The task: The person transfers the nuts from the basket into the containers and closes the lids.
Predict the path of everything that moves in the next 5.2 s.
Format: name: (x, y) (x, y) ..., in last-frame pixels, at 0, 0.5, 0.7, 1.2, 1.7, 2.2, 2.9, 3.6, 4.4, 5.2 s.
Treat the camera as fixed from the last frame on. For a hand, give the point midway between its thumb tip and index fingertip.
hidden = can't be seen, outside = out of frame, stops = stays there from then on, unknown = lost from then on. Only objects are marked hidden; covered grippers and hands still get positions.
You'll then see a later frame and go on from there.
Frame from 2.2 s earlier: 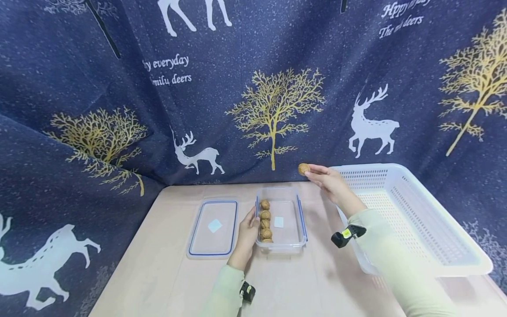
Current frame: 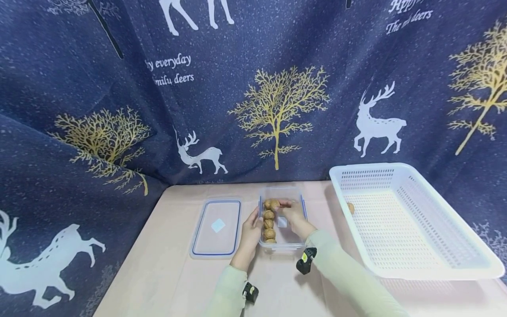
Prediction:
right hand: (276, 207) (279, 209) (279, 208) (279, 200) (284, 185) (301, 169) (335, 159) (358, 174) (354, 198) (350, 206)

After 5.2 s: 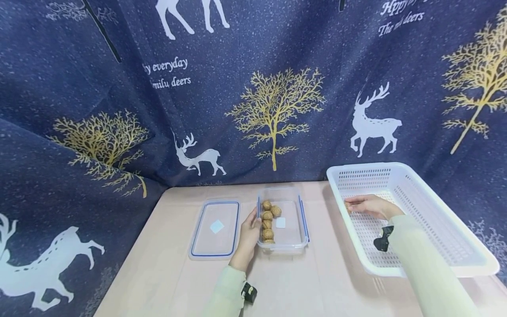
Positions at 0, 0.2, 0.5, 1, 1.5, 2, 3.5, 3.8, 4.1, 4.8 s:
brown walnut: (349, 207) (348, 207) (348, 206) (348, 200) (351, 191) (352, 184) (322, 171) (311, 171) (301, 175) (283, 190)
right hand: (347, 206) (346, 207) (347, 206) (350, 200) (353, 192) (354, 184) (325, 169) (313, 169) (302, 173) (284, 189)

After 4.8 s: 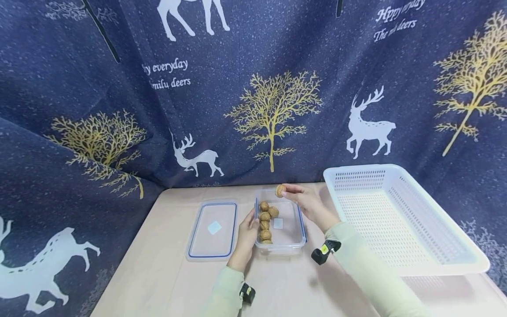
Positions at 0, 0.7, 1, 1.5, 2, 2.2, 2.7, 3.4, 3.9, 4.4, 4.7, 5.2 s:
brown walnut: (281, 190) (271, 204) (269, 208) (269, 213) (270, 216) (271, 217) (272, 218) stops
left hand: (255, 215) (255, 215) (255, 214) (255, 215) (255, 215) (255, 215) (255, 215) (255, 215) (255, 215) (247, 209) (235, 204) (210, 203)
right hand: (282, 190) (273, 203) (271, 207) (271, 212) (271, 215) (272, 215) (273, 217) (274, 219) (275, 214) (271, 207) (261, 204) (236, 211)

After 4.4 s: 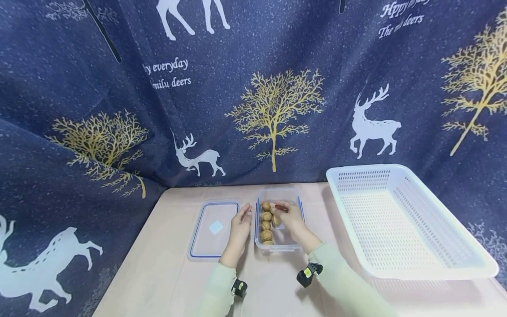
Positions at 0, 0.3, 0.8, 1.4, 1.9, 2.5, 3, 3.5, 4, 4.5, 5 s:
clear lid with blue rim: (215, 230) (215, 230) (215, 230) (215, 230) (215, 230) (215, 229) (215, 226) (217, 219) (226, 212) (240, 210) (255, 208)
left hand: (248, 209) (236, 204) (211, 203) (198, 210) (195, 219) (195, 220) (193, 218) (194, 212) (203, 206) (218, 205) (231, 204)
right hand: (273, 207) (263, 205) (237, 212) (230, 226) (229, 233) (228, 233) (227, 230) (230, 223) (243, 216) (260, 209) (277, 207)

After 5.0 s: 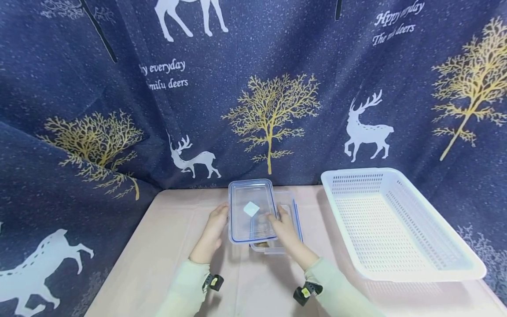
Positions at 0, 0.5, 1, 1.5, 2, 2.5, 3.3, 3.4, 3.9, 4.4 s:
clear lid with blue rim: (251, 210) (261, 204) (263, 197) (262, 190) (263, 184) (266, 192) (271, 207) (271, 208) (275, 212) (274, 216)
left hand: (226, 206) (238, 201) (240, 197) (239, 195) (235, 192) (234, 194) (246, 202) (246, 203) (252, 207) (253, 211)
right hand: (272, 209) (285, 200) (289, 192) (288, 184) (293, 182) (293, 185) (292, 195) (294, 196) (296, 200) (296, 205)

